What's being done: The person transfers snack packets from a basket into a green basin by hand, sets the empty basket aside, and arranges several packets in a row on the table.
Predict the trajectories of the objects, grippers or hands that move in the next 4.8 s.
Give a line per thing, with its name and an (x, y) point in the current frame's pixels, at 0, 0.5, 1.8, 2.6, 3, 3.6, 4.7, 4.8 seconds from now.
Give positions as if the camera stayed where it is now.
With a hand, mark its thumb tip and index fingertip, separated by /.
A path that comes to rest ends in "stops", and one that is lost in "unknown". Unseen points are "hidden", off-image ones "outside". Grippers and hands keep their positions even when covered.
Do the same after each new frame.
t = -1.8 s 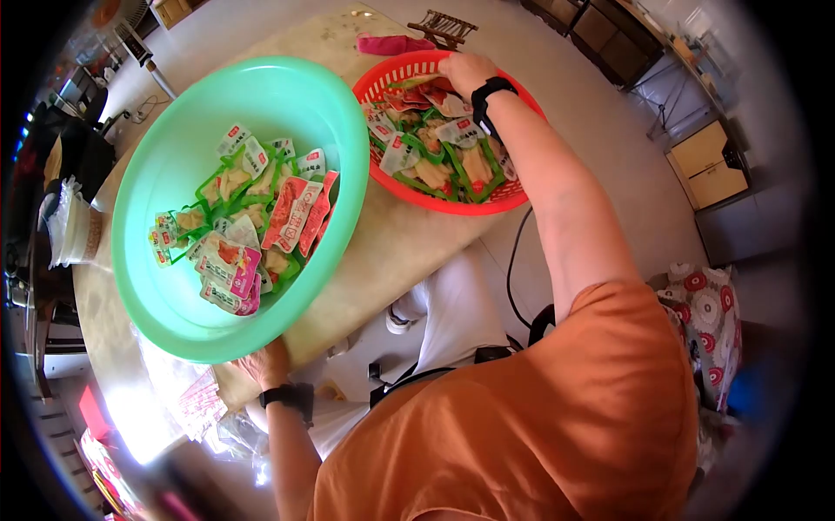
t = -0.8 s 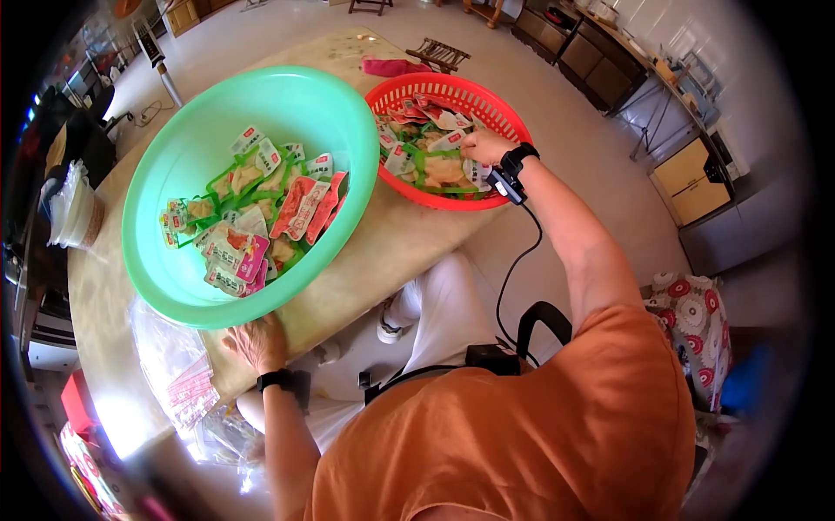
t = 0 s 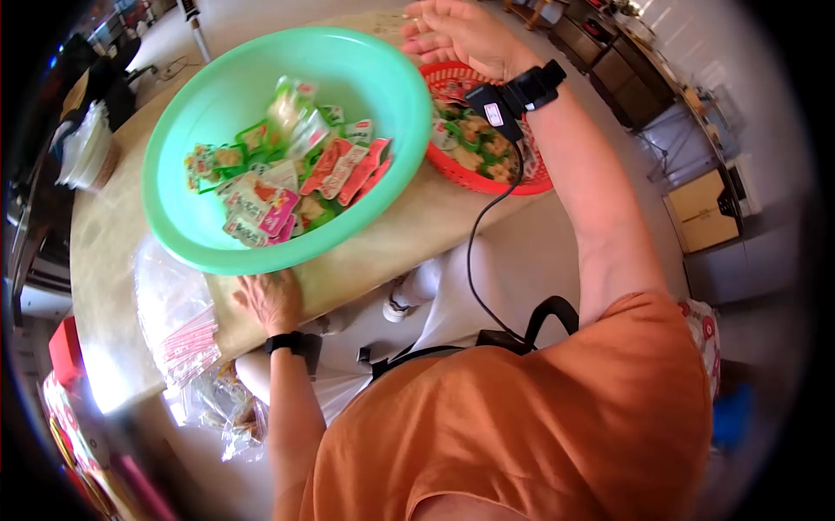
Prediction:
bunch of green snack packets: hidden (447, 131) (433, 128) (464, 55) (302, 92) (289, 130) stops
pair of green snack packets: hidden hidden hidden hidden hidden hidden (491, 124) (492, 146)
right hand: (422, 11)/(410, 9) (470, 151)/(457, 130) (415, 101)/(414, 95) (468, 12)/(462, 20) outside (470, 132)/(469, 127) (496, 75)/(490, 82) (479, 108)/(475, 103)

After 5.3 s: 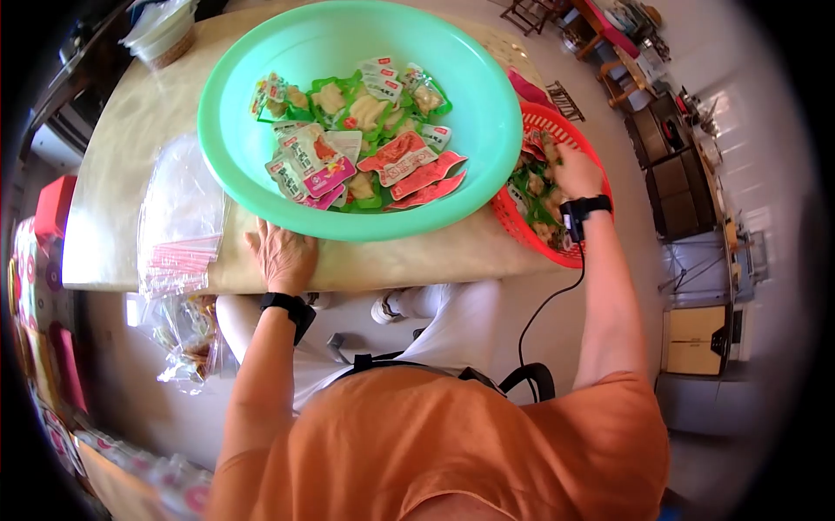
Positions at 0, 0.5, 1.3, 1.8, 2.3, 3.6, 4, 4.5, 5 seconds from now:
pair of green snack packets: (555, 176) (474, 79) (315, 108) stops
small green snack packet: hidden hidden hidden (538, 186) (538, 186) hidden (533, 186) (566, 162) (484, 58)
right hand: (558, 159)/(560, 150) (471, 41)/(468, 29) (341, 19)/(355, 15) (605, 169)/(605, 167) (556, 200)/(549, 186) (568, 191)/(564, 179) (543, 200)/(527, 184) (557, 178)/(565, 169) (469, 69)/(460, 52)

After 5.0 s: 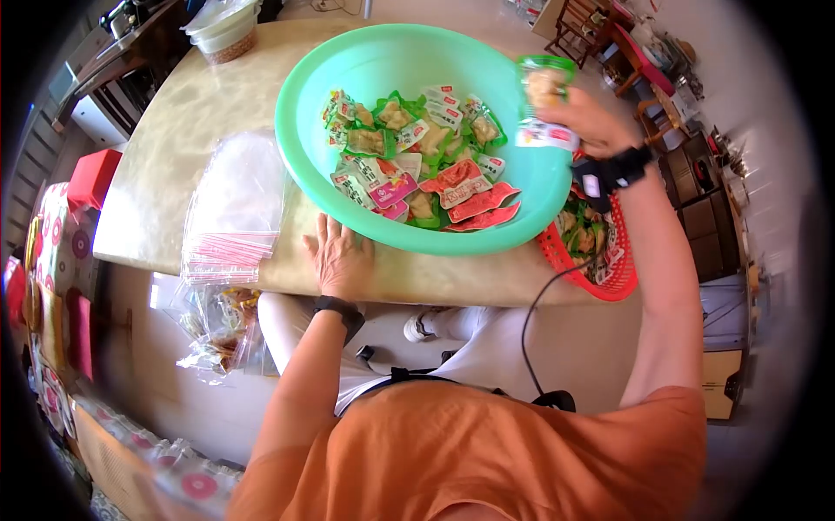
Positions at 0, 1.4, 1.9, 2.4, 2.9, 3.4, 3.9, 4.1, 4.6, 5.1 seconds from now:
small green snack packet: (547, 99) (390, 113) (390, 113) hidden hidden hidden hidden hidden hidden hidden
small green snack packet: hidden (586, 236) (553, 110) (383, 95) (383, 95) (383, 95) (383, 95) (383, 95) hidden hidden
small green snack packet: (584, 266) (584, 266) (584, 266) (584, 266) (584, 266) (584, 262) (580, 154) (448, 95) (402, 129) (402, 129)
green and white snack packet: hidden hidden hidden hidden hidden hidden hidden hidden (589, 245) (575, 230)
left hand: (364, 238)/(349, 214) (369, 239)/(353, 225) (362, 237)/(347, 212) (364, 237)/(349, 214) (379, 233)/(359, 217) (371, 235)/(353, 228) (361, 237)/(348, 212) (362, 237)/(348, 212) (371, 233)/(355, 215) (371, 241)/(357, 230)
right hand: (537, 109)/(528, 92) (591, 236)/(586, 225) (580, 93)/(567, 89) (572, 105)/(560, 104) (593, 262)/(583, 243) (584, 265)/(579, 251) (590, 125)/(576, 124) (491, 59)/(474, 61) (614, 194)/(610, 189) (579, 249)/(572, 222)

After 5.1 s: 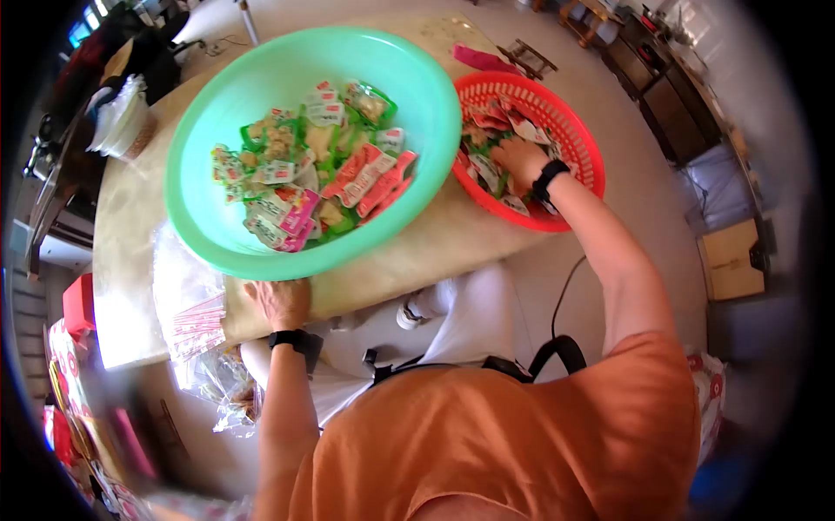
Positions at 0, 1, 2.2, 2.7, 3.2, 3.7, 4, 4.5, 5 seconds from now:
green and white snack packet: (502, 167) (421, 48) (361, 103) (361, 103) (361, 103) (361, 103) (361, 103) hidden hidden
green and white snack packet: hidden hidden (499, 141) (442, 41) (315, 142) stops
green and white snack packet: hidden hidden hidden (517, 187) (527, 179) (529, 173) (478, 77) (358, 126) (358, 126)
right hand: (518, 184)/(499, 160) (441, 28)/(429, 36) (509, 142)/(505, 136) (477, 28)/(465, 14) (523, 175)/(521, 147) (518, 156)/(521, 148) (473, 35)/(472, 32) (544, 116)/(541, 112) (527, 165)/(529, 127)

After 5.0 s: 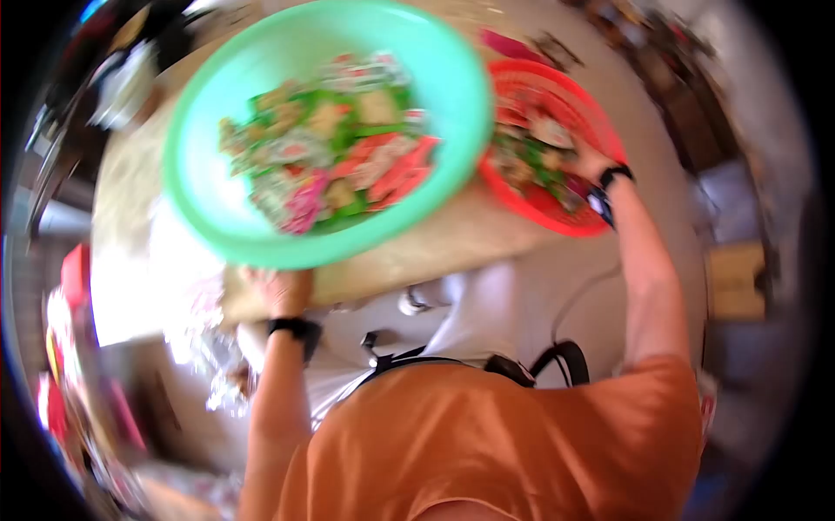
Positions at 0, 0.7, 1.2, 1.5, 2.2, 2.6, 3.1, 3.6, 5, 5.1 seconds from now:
pink and white snack packet: (581, 182) (497, 65) (273, 168) (273, 168) (273, 168) (273, 168) (273, 168) (273, 168) (273, 168) hidden
bunch of red snack packets: hidden hidden (561, 116) (553, 112) (575, 93) (495, 44) (396, 175) stops
white-backed pink snack packets: hidden hidden hidden hidden (547, 127) (547, 127) (547, 127) (527, 109) (304, 97) (275, 133)
left hand: (296, 261)/(284, 251) (293, 248)/(274, 231) (300, 246)/(284, 234) (303, 244)/(289, 235) (307, 253)/(299, 255) (299, 251)/(289, 242) (297, 247)/(280, 233) (305, 253)/(293, 250) (287, 248)/(268, 229) (289, 247)/(270, 228)
right hand: (553, 163)/(558, 123) (483, 60)/(463, 45) (362, 152)/(377, 79) (547, 124)/(546, 119) (580, 97)/(585, 95) (504, 56)/(496, 33) (525, 81)/(515, 74) (533, 120)/(535, 95) (262, 79)/(256, 102) (261, 93)/(281, 92)

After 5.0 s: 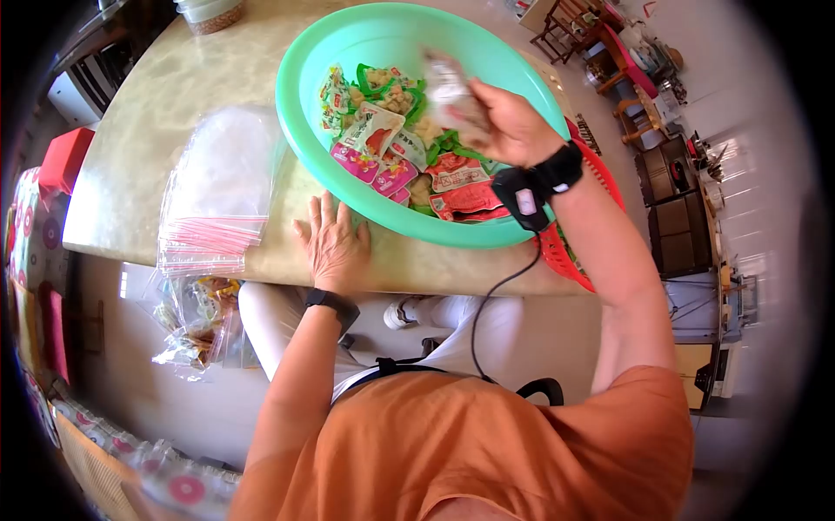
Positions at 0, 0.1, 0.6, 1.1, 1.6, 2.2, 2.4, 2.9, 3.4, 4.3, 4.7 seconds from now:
white-backed pink snack packets: (454, 98) (396, 111) (359, 137) stops
red and white snack packet: hidden hidden (589, 196) (566, 186) (612, 174) (457, 175) stops
red and white snack packet: hidden hidden hidden hidden (575, 188) (575, 188) (575, 188) (553, 182) (592, 169) (455, 160) (455, 160)
left hand: (359, 222)/(344, 195) (361, 222)/(346, 195) (366, 223)/(350, 207) (359, 236)/(346, 228) (365, 228)/(355, 213) (368, 224)/(351, 201) (365, 225)/(349, 205) (361, 235)/(347, 230) (363, 224)/(351, 215) (377, 225)/(353, 207) (377, 223)/(354, 206)
right hand: (470, 68)/(442, 79) (454, 76)/(444, 83) (620, 158)/(621, 155) (569, 205)/(575, 180) (623, 179)/(616, 166) (617, 155)/(607, 151) (622, 161)/(620, 157) (561, 191)/(557, 169) (609, 171)/(609, 172) (614, 239)/(611, 233) (575, 228)/(583, 211)

